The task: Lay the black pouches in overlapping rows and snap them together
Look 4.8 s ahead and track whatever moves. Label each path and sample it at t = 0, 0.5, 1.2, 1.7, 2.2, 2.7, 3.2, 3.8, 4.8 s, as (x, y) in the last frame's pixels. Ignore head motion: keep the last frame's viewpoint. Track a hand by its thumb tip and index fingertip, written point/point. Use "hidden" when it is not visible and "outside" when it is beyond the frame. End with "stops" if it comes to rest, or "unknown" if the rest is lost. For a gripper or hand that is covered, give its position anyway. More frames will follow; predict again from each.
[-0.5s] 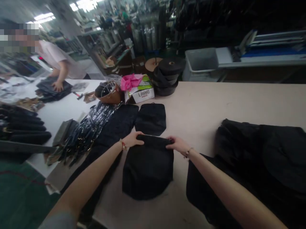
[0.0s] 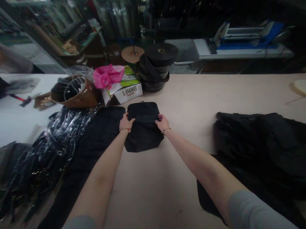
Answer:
black pouch: (227, 188) (227, 188) outside outside (141, 141) stops
black pouch: hidden hidden (252, 200) (252, 200) (252, 200) (252, 200) (264, 219) outside outside
left hand: (134, 119)/(128, 114) (210, 223)/(212, 204) outside outside (133, 126)/(131, 125) (151, 163)/(147, 152) outside outside outside/(137, 203)
right hand: (156, 122)/(158, 116) outside/(213, 215) outside outside (152, 124)/(154, 122) (184, 190)/(182, 182) outside outside outside/(155, 224)

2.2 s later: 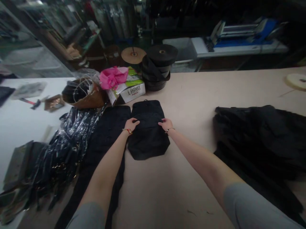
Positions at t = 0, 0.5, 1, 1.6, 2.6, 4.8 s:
black pouch: (256, 178) (256, 178) (260, 197) outside (165, 209) (175, 183)
left hand: (140, 122)/(138, 121) (159, 154)/(155, 144) outside/(251, 226) outside (146, 204)/(151, 185) outside
right hand: (158, 120)/(159, 118) (190, 175)/(188, 169) (276, 214)/(267, 207) outside (168, 204)/(168, 199) unknown

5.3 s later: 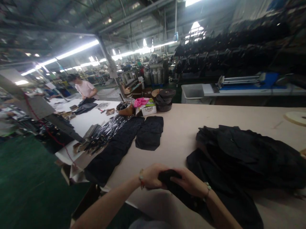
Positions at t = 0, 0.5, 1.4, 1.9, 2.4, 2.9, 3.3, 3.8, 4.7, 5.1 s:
black pouch: (179, 188) (143, 152) (146, 141) (146, 141) (146, 141) hidden hidden hidden hidden hidden
black pouch: (225, 188) (225, 188) (225, 188) (219, 191) (166, 183) (143, 148) (143, 147) (143, 147) (143, 147) hidden
black pouch: hidden hidden hidden hidden (220, 190) (220, 190) (220, 190) (217, 189) (142, 185) (143, 149)
left hand: (167, 192)/(172, 175) (140, 138)/(140, 137) (145, 176)/(148, 172) (168, 201)/(171, 194) (156, 189)/(159, 181) (141, 133)/(141, 133) (141, 137)/(140, 132) (141, 183)/(143, 176) (139, 172)/(140, 170) (140, 140)/(140, 137)
right hand: (171, 179)/(166, 177) (154, 139)/(153, 139) (185, 181)/(190, 176) (187, 188)/(190, 183) (161, 180)/(160, 180) unknown

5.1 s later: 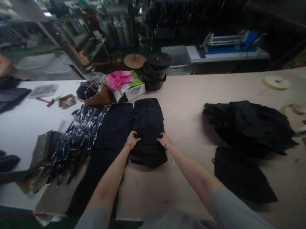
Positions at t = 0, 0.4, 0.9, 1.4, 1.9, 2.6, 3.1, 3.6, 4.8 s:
black pouch: (148, 150) (148, 155) (152, 163) (152, 163) hidden hidden hidden hidden hidden
black pouch: (243, 175) (243, 175) (243, 175) (210, 217) (158, 190) (146, 170) stops
black pouch: (258, 121) (258, 121) (258, 121) (258, 121) (258, 121) (258, 121) (258, 121) (254, 122) (197, 202)
left hand: (140, 139)/(137, 134) (136, 147)/(128, 139) (156, 164)/(151, 155) outside/(206, 220) (149, 178)/(150, 173) (147, 151)/(144, 141) (146, 154)/(143, 144) (174, 188)/(164, 177) (184, 191)/(180, 180)
right hand: (157, 139)/(159, 135) (161, 141)/(165, 134) (231, 194)/(230, 183) outside/(215, 225) (173, 179)/(169, 165) (152, 132)/(156, 124) (169, 137)/(171, 131) (252, 127)/(260, 123) (200, 183)/(198, 179)

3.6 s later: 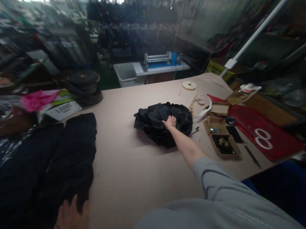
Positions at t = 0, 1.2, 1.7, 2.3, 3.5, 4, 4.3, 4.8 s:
black pouch: (165, 116) (107, 211) (95, 216) (83, 196) (52, 210) (53, 217) stops
black pouch: hidden (161, 117) (161, 117) (161, 117) (161, 117) (161, 117) (158, 118) (156, 121)
left hand: (83, 205)/(73, 196) (91, 204)/(93, 192) (86, 213)/(87, 191) (81, 203)/(83, 195) (41, 194)/(40, 184) (60, 210)/(60, 194) (60, 211)/(62, 195) (125, 207)/(123, 200)
right hand: (163, 120)/(168, 116) (114, 187)/(113, 184) (102, 191)/(102, 190) (82, 193)/(88, 192) (78, 183)/(81, 175) (92, 181)/(94, 174) (147, 133)/(147, 129) (154, 138)/(153, 134)

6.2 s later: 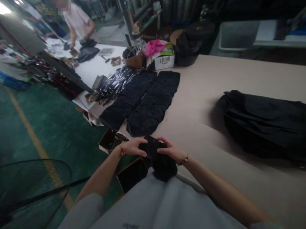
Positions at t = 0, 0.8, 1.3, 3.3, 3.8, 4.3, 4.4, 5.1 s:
black pouch: (160, 159) (133, 123) (129, 131) hidden hidden hidden hidden hidden
pile of black pouches: (265, 127) (265, 127) (265, 127) hidden hidden (268, 144) (269, 148) (301, 170)
left hand: (147, 156)/(150, 150) (135, 116)/(135, 116) (132, 121)/(133, 118) unknown
right hand: (158, 152)/(155, 141) (145, 116)/(145, 116) (144, 124)/(145, 123) outside unknown

